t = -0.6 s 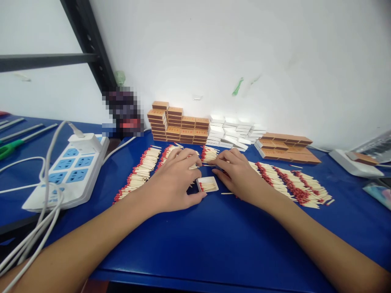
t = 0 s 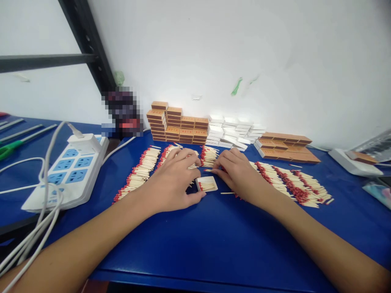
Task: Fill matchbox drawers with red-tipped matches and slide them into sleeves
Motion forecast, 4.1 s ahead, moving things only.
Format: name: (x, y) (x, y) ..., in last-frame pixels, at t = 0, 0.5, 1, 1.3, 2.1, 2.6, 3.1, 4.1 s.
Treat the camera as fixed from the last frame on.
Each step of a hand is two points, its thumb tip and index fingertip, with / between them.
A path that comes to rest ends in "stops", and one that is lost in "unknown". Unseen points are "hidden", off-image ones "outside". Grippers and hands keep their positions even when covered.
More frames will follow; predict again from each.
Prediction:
red-tipped match: (210, 170) (205, 181) hidden hidden hidden hidden hidden hidden
red-tipped match: hidden hidden (207, 166) (209, 168) (209, 176) hidden hidden hidden
right hand: (213, 169)/(215, 172) (211, 180)/(210, 185) (215, 169)/(211, 168) (213, 170)/(211, 170) (214, 174)/(216, 180) (215, 168)/(211, 169) (214, 168)/(216, 171) (213, 166)/(214, 170)

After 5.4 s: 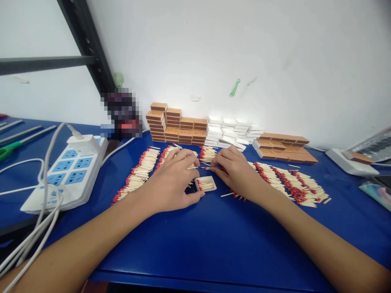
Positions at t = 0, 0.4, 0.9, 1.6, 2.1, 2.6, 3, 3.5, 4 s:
red-tipped match: (206, 164) (206, 164) (206, 164) (207, 166) (211, 175) hidden hidden hidden hidden
red-tipped match: hidden hidden hidden hidden hidden hidden (207, 162) (208, 165) (211, 170)
right hand: (212, 167)/(211, 169) (213, 168)/(214, 171) (212, 168)/(215, 171) (212, 167)/(214, 167) (218, 171)/(220, 178) (214, 173)/(212, 177) (215, 167)/(208, 166) (213, 167)/(211, 167) (215, 167)/(216, 172)

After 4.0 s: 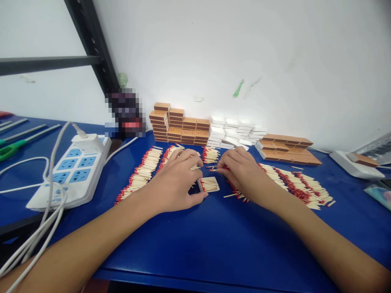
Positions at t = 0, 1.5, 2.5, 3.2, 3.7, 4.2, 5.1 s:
right hand: (218, 167)/(219, 172) (213, 172)/(214, 176) (217, 181)/(215, 186) (221, 184)/(223, 190) (217, 181)/(218, 187) (214, 167)/(210, 166) (218, 172)/(221, 178)

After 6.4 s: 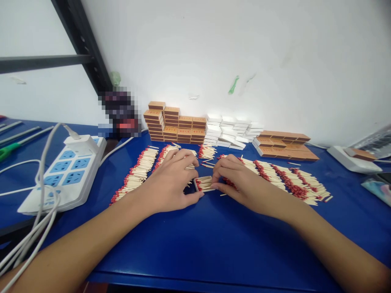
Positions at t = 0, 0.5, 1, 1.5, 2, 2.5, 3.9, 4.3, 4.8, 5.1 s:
red-tipped match: (207, 166) (207, 166) (207, 166) (207, 166) (207, 166) (206, 166) (207, 166) (207, 166) (205, 178) hidden
right hand: (213, 182)/(216, 188) (213, 183)/(210, 188) (216, 178)/(212, 180) (213, 180)/(211, 185) (215, 167)/(217, 170) (210, 166)/(212, 166) (214, 164)/(215, 167) (211, 164)/(211, 166) (212, 175)/(211, 181) (209, 182)/(210, 186)

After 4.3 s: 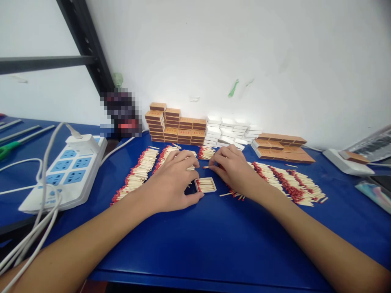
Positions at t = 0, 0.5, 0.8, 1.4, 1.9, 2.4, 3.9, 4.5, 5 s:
white matchbox drawer: (205, 186) (206, 185) (205, 184) (205, 185) (205, 182) (204, 175) (197, 163) (195, 166) hidden
orange-brown matchbox sleeve: (198, 135) (198, 135) (198, 135) (198, 135) (198, 135) (196, 131) (215, 162) (210, 165) (218, 161)
red-tipped match: (207, 167) (205, 179) hidden hidden hidden hidden hidden hidden hidden
left hand: (203, 193)/(197, 186) (202, 192)/(197, 185) (203, 192)/(196, 185) (202, 192)/(197, 184) (203, 190)/(197, 182) (201, 182)/(195, 177) (192, 171)/(190, 163) (196, 177)/(197, 163) (203, 184)/(198, 166)
right hand: (211, 165)/(210, 167) (211, 175)/(211, 181) (209, 182)/(210, 187) (214, 174)/(214, 180) (200, 143)/(202, 140) (195, 131)/(198, 132) (214, 171)/(216, 160) (207, 175)/(209, 162) (217, 169)/(216, 157)

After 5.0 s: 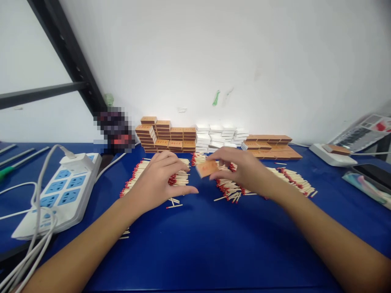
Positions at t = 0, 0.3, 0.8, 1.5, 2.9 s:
orange-brown matchbox sleeve: (207, 168) (275, 134) (293, 143) (287, 143) (282, 142)
left hand: (197, 191)/(190, 174) (191, 179)/(188, 175) (188, 177)/(187, 176) stops
right hand: (209, 175)/(207, 163) (270, 137)/(275, 133) (277, 146)/(287, 146) (275, 146)/(281, 146) (241, 143)/(278, 131)

